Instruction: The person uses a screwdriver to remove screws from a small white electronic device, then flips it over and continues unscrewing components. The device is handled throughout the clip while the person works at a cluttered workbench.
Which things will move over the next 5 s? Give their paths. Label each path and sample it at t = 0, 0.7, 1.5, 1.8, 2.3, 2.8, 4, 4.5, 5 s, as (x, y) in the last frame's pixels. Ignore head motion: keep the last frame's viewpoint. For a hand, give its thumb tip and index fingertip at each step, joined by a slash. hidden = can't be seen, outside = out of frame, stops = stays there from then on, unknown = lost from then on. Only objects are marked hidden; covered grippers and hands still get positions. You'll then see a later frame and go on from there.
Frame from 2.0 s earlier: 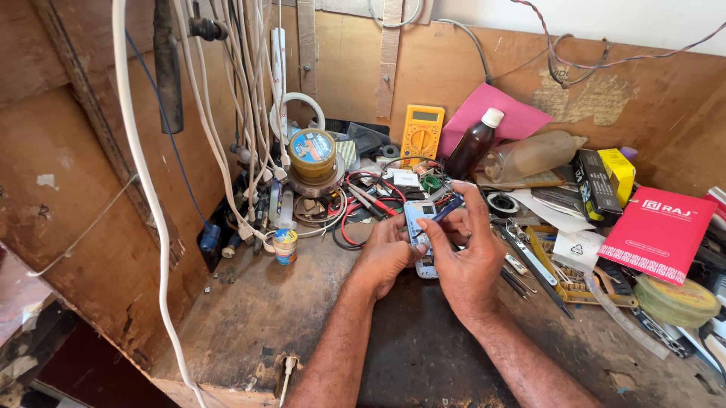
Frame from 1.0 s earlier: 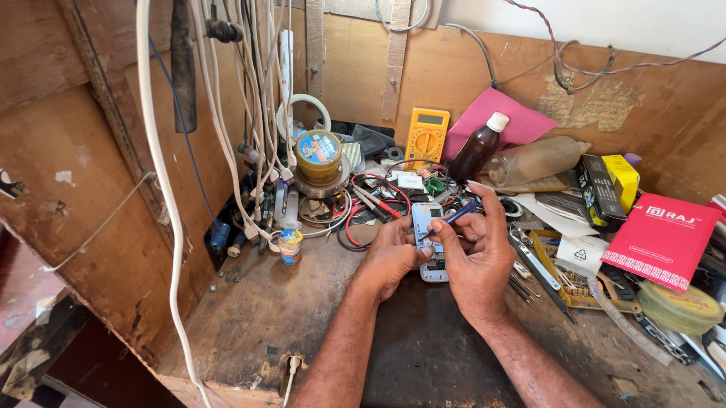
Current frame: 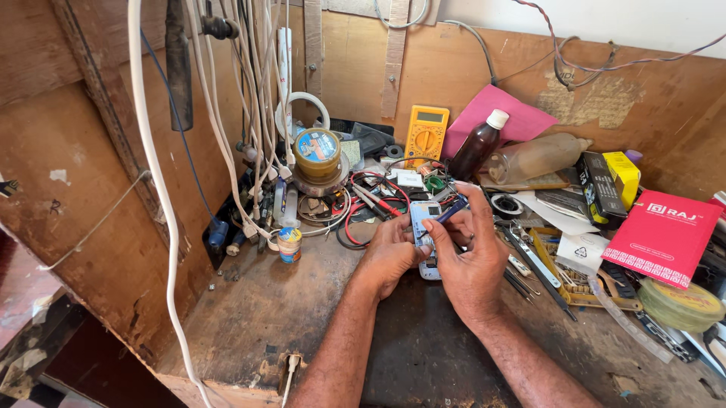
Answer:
small white-blue mobile phone: (428, 238) (407, 255) (368, 258) (364, 263) (354, 273) (351, 290) (343, 295) (321, 301) (330, 303)
blue precision screwdriver: (445, 215) (426, 237) (405, 243) (384, 254) (362, 270) (361, 292) (323, 274) (295, 297) (309, 297)
left hand: (428, 248)/(433, 220) (409, 267)/(417, 238) (351, 222)/(363, 216) (345, 231)/(352, 220) (336, 241)/(344, 229) (332, 257)/(338, 243) (323, 258)/(324, 242) (304, 265)/(314, 250) (309, 264)/(311, 251)
right hand: (429, 222)/(460, 183) (411, 243)/(445, 204) (399, 238)/(420, 207) (378, 256)/(399, 219) (357, 273)/(375, 239) (341, 308)/(355, 289) (301, 294)/(302, 250) (270, 310)/(303, 238) (285, 311)/(307, 231)

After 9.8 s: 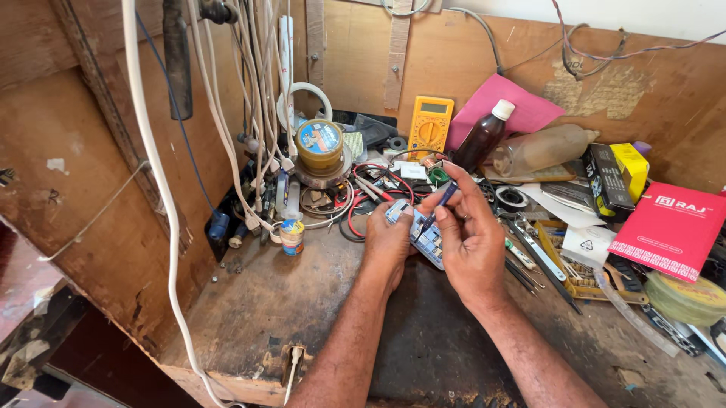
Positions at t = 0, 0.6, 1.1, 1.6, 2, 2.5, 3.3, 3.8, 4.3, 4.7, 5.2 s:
small white-blue mobile phone: (421, 233) (421, 233) (421, 234) (417, 231) (417, 232) (421, 232) (410, 217) (417, 222) (417, 224) (419, 229) (391, 206)
blue precision screwdriver: (440, 204) (441, 204) (442, 207) (441, 203) (445, 202) (499, 201) (491, 207) (489, 210) (490, 210) (491, 209) (490, 203)
left hand: (410, 208)/(405, 201) (409, 208)/(406, 202) (409, 208)/(406, 201) (409, 207)/(406, 202) (408, 208)/(405, 202) (405, 206)/(403, 196) (409, 222)/(410, 199) (411, 231)/(417, 211) (408, 233)/(419, 211) (403, 238)/(420, 217) (390, 213)/(386, 189)
right hand: (431, 213)/(444, 172) (428, 208)/(444, 170) (442, 206)/(454, 166) (428, 212)/(451, 169) (432, 216)/(458, 167) (492, 201)/(533, 168) (484, 206)/(521, 176) (483, 207)/(518, 179) (480, 207)/(516, 178) stops

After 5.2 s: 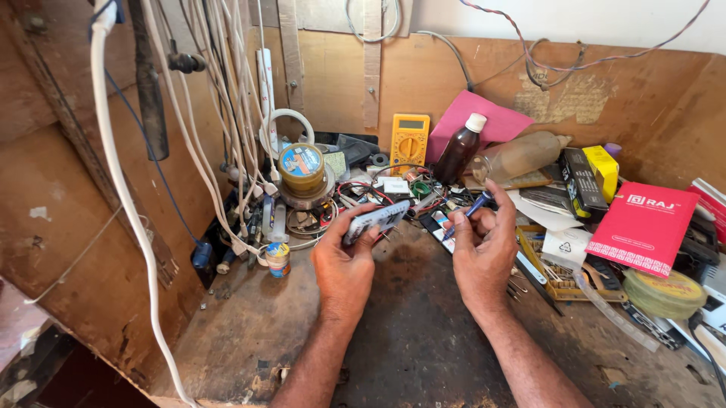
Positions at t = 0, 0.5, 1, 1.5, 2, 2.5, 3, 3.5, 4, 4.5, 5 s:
small white-blue mobile phone: (377, 221) (357, 217) (359, 219) (359, 218) (360, 219) (362, 221) (364, 221) stops
blue precision screwdriver: (470, 211) (426, 250) (406, 239) (394, 240) (422, 234) (421, 243) (440, 228) (442, 228) (427, 231) (486, 211) (492, 216)
left hand: (376, 227)/(371, 205) (355, 219)/(343, 207) (355, 220)/(344, 209) (356, 220)/(344, 211) (356, 220)/(345, 211) (358, 221)/(346, 212) (360, 221)/(349, 211) stops
right hand: (460, 214)/(488, 184) (407, 271)/(415, 261) (396, 246)/(401, 229) (386, 251)/(397, 242) (411, 240)/(420, 231) (409, 252)/(421, 244) (428, 234)/(439, 232) (431, 239)/(438, 231) (433, 248)/(427, 238) (477, 223)/(479, 217) (481, 228)/(483, 218)

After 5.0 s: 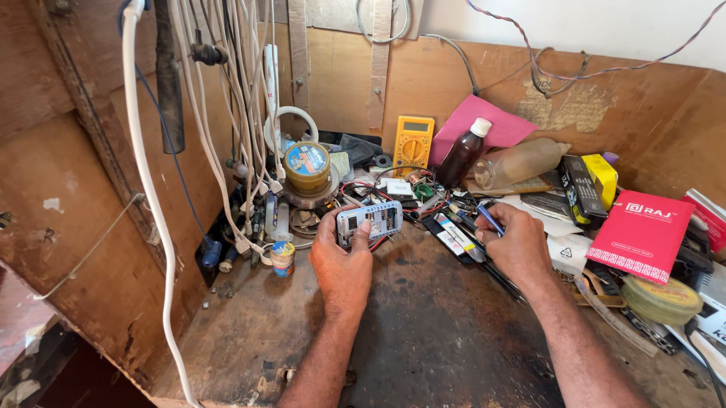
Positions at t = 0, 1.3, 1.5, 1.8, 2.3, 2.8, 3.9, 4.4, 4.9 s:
small white-blue mobile phone: (370, 222) (391, 230) (395, 239) (392, 243) (388, 246) (381, 242) (406, 244) (404, 246) (406, 250)
blue precision screwdriver: (492, 221) (435, 234) (447, 214) (460, 208) (457, 225) (461, 220) (414, 190) (408, 194) (409, 198)
left hand: (365, 223)/(355, 211) (385, 235)/(380, 217) (387, 234)/(387, 221) (383, 233)/(382, 222) (377, 236)/(379, 221) (369, 234)/(371, 221) (407, 237)/(398, 213) (409, 237)/(400, 214) (414, 242)/(411, 225)
right hand: (480, 233)/(483, 222) (398, 269)/(422, 220) (436, 223)/(443, 201) (455, 217)/(453, 212) (458, 214)/(469, 211) (460, 217)/(485, 189) (410, 191)/(433, 154) (400, 198)/(423, 163) (403, 202)/(423, 165)

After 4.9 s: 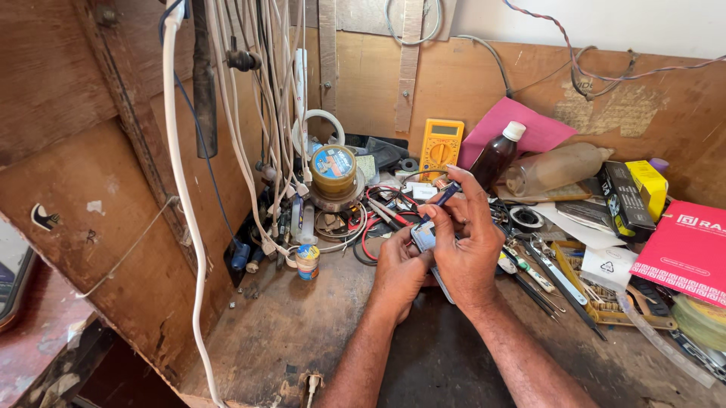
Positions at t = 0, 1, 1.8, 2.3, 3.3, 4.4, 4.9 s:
small white-blue mobile phone: (432, 256) (433, 261) (435, 268) (431, 266) (450, 272) (458, 280) (460, 284)
blue precision screwdriver: (438, 203) (438, 207) (437, 212) (438, 213) (454, 205) (429, 232) (434, 234)
left hand: (440, 248)/(438, 230) (437, 251)/(439, 240) (436, 258)/(440, 245) (434, 260)/(438, 246) (445, 259)/(443, 245) (452, 266)/(449, 251) (449, 256)/(446, 257)
right hand: (431, 208)/(454, 170) (423, 217)/(449, 176) (425, 223)/(447, 178) (421, 223)/(448, 179) (438, 216)/(446, 204) (445, 240)/(453, 234) (446, 237)/(452, 233)

